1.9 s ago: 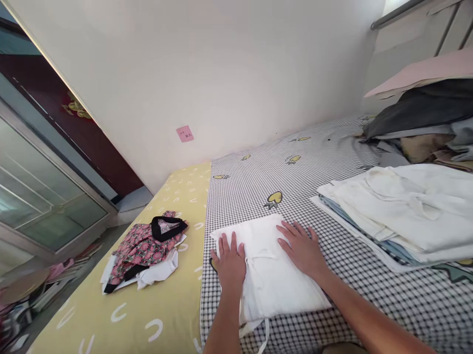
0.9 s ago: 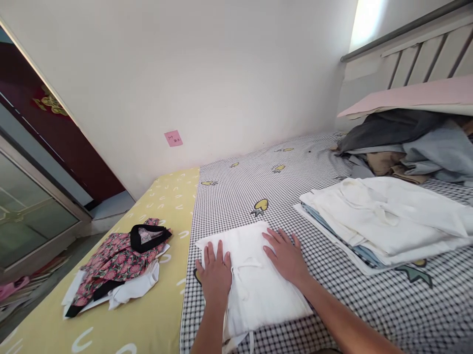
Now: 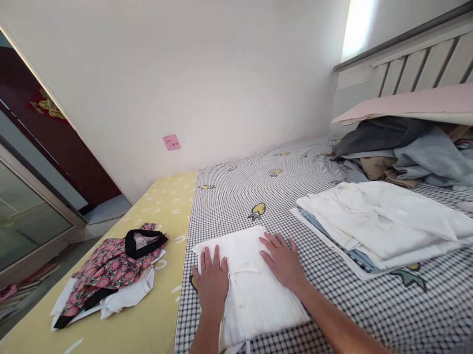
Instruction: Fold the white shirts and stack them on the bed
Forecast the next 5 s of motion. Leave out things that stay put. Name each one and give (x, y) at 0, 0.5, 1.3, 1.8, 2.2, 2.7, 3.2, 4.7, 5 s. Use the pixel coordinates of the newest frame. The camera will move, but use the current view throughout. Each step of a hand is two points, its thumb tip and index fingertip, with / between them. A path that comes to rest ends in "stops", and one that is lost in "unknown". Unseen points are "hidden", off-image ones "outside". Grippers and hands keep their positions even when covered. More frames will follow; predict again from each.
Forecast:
left hand: (221, 260)/(216, 247) (222, 260)/(216, 247) (222, 260)/(217, 247) (221, 260)/(216, 247) (208, 246)/(213, 245) (245, 263)/(237, 249) stops
right hand: (264, 250)/(260, 240) (264, 250)/(260, 240) (264, 250)/(260, 240) (264, 250)/(260, 240) (264, 249)/(261, 239) (276, 236)/(268, 234) (288, 249)/(279, 250) (272, 252)/(280, 267) (278, 250)/(276, 258)

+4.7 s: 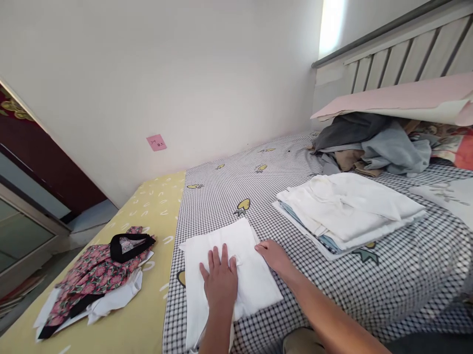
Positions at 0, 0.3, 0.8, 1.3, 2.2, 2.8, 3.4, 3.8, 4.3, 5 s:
left hand: (231, 259)/(224, 245) (231, 259)/(224, 246) (231, 260)/(224, 246) (232, 263)/(226, 247) (205, 324)/(206, 321) (187, 291)/(187, 295) (184, 288)/(182, 289) (202, 283)/(206, 282) (209, 275)/(210, 277) (219, 296)/(230, 290)
right hand: (255, 245)/(262, 257) (261, 242)/(259, 250) (263, 242)/(260, 237) (236, 256)/(232, 243) (234, 256)/(234, 243) stops

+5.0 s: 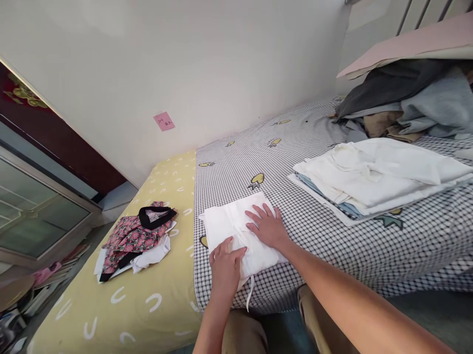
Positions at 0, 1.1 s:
left hand: (238, 254)/(247, 250) (214, 287)/(220, 272)
right hand: (247, 223)/(246, 211) (252, 289)/(233, 247)

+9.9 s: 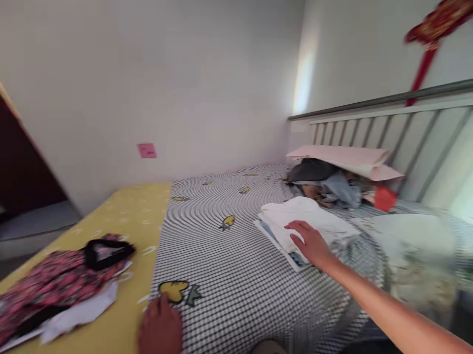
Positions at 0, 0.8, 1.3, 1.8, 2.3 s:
white collared shirt with blue label: (80, 313) (80, 313) (80, 313) (75, 320) outside
left hand: (165, 311)/(162, 297) (172, 317)/(168, 301) (85, 341)/(84, 324) (73, 328)/(82, 322) outside

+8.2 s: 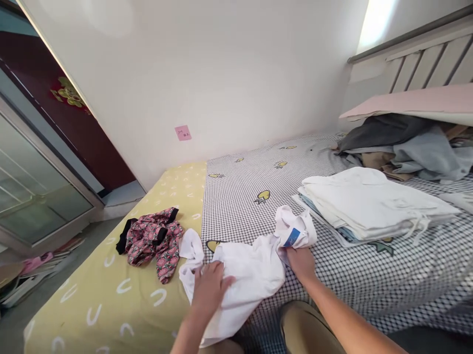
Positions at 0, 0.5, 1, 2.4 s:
white collared shirt with blue label: (244, 273) (254, 286) (245, 298) (246, 299)
left hand: (223, 272)/(224, 265) (203, 303)/(206, 308) (182, 318)/(179, 312) (268, 341)/(267, 312)
right hand: (286, 249)/(282, 250) (304, 253)/(296, 249) (284, 231)/(281, 221) outside

